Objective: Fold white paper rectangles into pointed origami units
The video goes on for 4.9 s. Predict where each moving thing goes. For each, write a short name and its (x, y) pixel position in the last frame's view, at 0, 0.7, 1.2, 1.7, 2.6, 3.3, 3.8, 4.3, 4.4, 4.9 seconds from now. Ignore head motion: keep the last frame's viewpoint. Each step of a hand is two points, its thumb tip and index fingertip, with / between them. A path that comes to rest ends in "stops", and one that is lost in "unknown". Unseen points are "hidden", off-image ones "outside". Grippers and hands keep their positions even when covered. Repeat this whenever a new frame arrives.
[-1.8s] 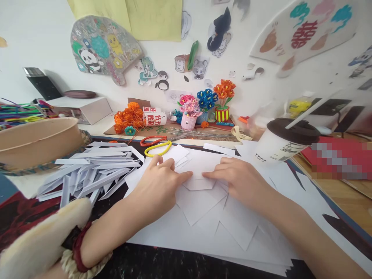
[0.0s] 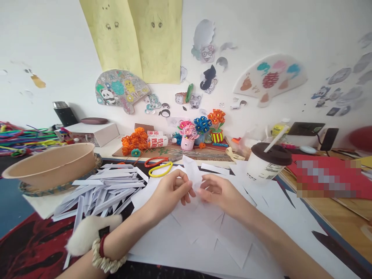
white paper rectangle: (193, 175) (198, 186) (197, 190) (198, 193) (199, 196) stops
left hand: (196, 180)/(189, 185) (193, 183)/(188, 193) (185, 191)/(184, 191) (186, 197)/(188, 196) (187, 193)/(195, 196) (191, 202)/(189, 209) (193, 204)/(194, 205) (177, 202)/(195, 195) (179, 199)/(195, 196) (192, 197)/(196, 197)
right hand: (197, 187)/(198, 183) (200, 193)/(208, 200) (205, 201)/(206, 202) (207, 198)/(206, 199) (210, 193)/(203, 199) (212, 196)/(211, 208) (209, 194)/(214, 207) (216, 198)/(211, 206) (217, 198)/(211, 206) (212, 198)/(206, 201)

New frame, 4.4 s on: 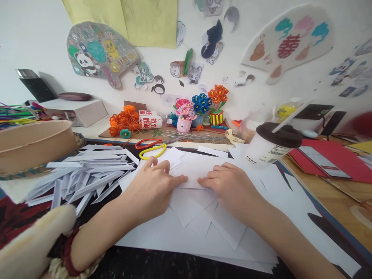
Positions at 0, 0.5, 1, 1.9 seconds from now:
left hand: (170, 183)/(188, 180) (185, 181)/(189, 181) (180, 183)/(183, 188) (187, 185)/(180, 194)
right hand: (212, 182)/(205, 190) (206, 182)/(200, 185) (204, 180)/(201, 188) (194, 186)/(194, 193)

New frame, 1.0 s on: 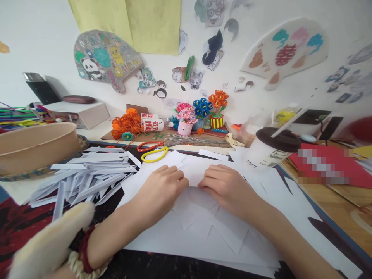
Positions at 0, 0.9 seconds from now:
left hand: (181, 186)/(185, 191) (189, 188)/(181, 197)
right hand: (205, 182)/(202, 191) (196, 188)/(195, 195)

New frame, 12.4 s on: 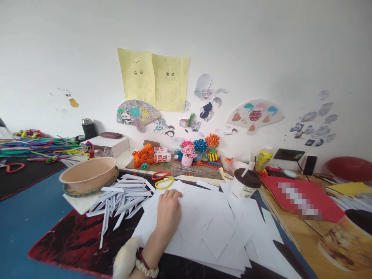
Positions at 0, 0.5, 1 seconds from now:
left hand: (175, 202)/(183, 199) (172, 199)/(176, 200) (190, 180)/(191, 183)

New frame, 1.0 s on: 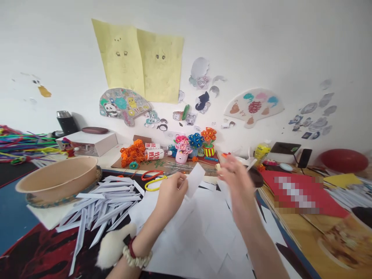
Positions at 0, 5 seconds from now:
white paper rectangle: (194, 180) (185, 209)

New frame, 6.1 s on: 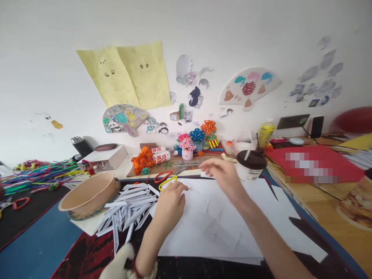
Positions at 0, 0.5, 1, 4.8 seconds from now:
white paper rectangle: (195, 197) (189, 184) (188, 182) (188, 194)
left hand: (182, 195)/(189, 193) (188, 193)/(184, 191) (182, 177)/(178, 180) (188, 211)/(194, 204)
right hand: (213, 169)/(202, 168) (196, 183)/(189, 182) (190, 179)/(192, 177) (187, 201)/(183, 190)

